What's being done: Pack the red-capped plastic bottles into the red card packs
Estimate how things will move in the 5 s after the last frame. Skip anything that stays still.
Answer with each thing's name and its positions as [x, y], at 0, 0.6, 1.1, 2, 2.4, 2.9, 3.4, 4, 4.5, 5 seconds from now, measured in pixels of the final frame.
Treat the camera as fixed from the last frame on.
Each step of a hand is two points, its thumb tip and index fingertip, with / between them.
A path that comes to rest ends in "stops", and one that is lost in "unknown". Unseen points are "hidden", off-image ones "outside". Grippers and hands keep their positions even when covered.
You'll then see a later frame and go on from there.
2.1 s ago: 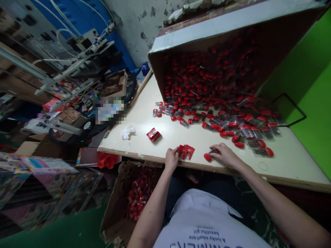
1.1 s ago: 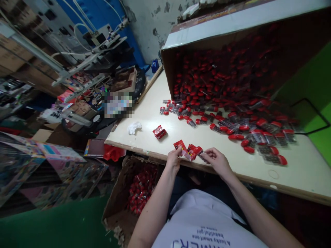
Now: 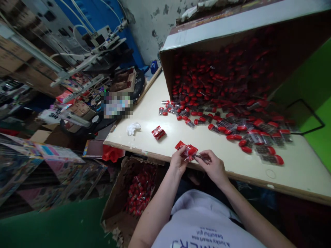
red card pack: [183, 149] [184, 148] [186, 146] [189, 145] [188, 146] [188, 147] [188, 150] [189, 152] [189, 151] [150, 163]
red-capped plastic bottle: [193, 157] [192, 156] [193, 155] [193, 154] [192, 155] [192, 155] [192, 156] [193, 156] [193, 155] [153, 167]
left hand: [186, 146]/[185, 148] [189, 146]/[190, 148] [192, 146]/[193, 147] [190, 147]/[194, 150] [191, 148]/[194, 151] [192, 150]/[193, 151] [188, 146]/[191, 150] [192, 152]/[195, 151] [192, 152]/[194, 152] [154, 164]/[154, 163]
right hand: [198, 158]/[200, 155] [199, 157]/[201, 155] [198, 157]/[199, 156] [198, 156]/[199, 155] [197, 156]/[197, 155] [196, 155]/[197, 154] [195, 162]/[196, 154] [195, 161]/[198, 154] [194, 161]/[197, 154] [226, 138]/[227, 134]

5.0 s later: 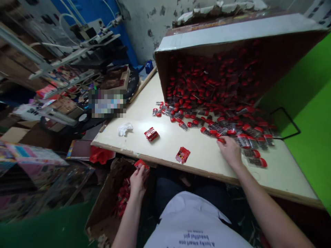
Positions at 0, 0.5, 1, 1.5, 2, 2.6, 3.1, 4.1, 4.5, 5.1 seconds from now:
red card pack: [182, 155] [182, 155] [184, 155] [178, 154] [179, 154] [179, 155] [186, 150] [178, 150] stops
red-capped plastic bottle: [221, 141] [215, 142] [211, 151] [198, 155] [193, 159] [192, 159] [198, 158] [193, 155] stops
red-capped plastic bottle: hidden hidden [205, 147] [214, 151] stops
left hand: [146, 166]/[146, 166] [144, 168]/[143, 167] [180, 155]/[180, 157] [180, 154]/[178, 155] [179, 151]/[177, 155] [180, 151]/[181, 153] [190, 152]/[189, 150] [177, 147]/[179, 149] [177, 145]/[179, 147] [180, 148]/[181, 149]
right hand: [217, 141]/[218, 138] [212, 143]/[214, 138] [205, 151]/[208, 143] [199, 156]/[200, 153] [198, 159]/[202, 155] [196, 159]/[200, 156] [202, 157]/[207, 157] [200, 156]/[205, 152] [199, 154]/[203, 151] [198, 155]/[202, 152]

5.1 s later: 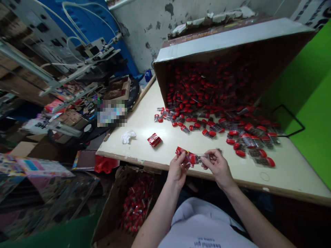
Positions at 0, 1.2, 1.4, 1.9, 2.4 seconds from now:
red-capped plastic bottle: [196, 159] [193, 160] [189, 162] [188, 161] [186, 161]
right hand: [203, 158]/[207, 155] [200, 160]/[203, 158] [196, 163]/[200, 161] [193, 162]/[196, 163] [191, 168]/[191, 159]

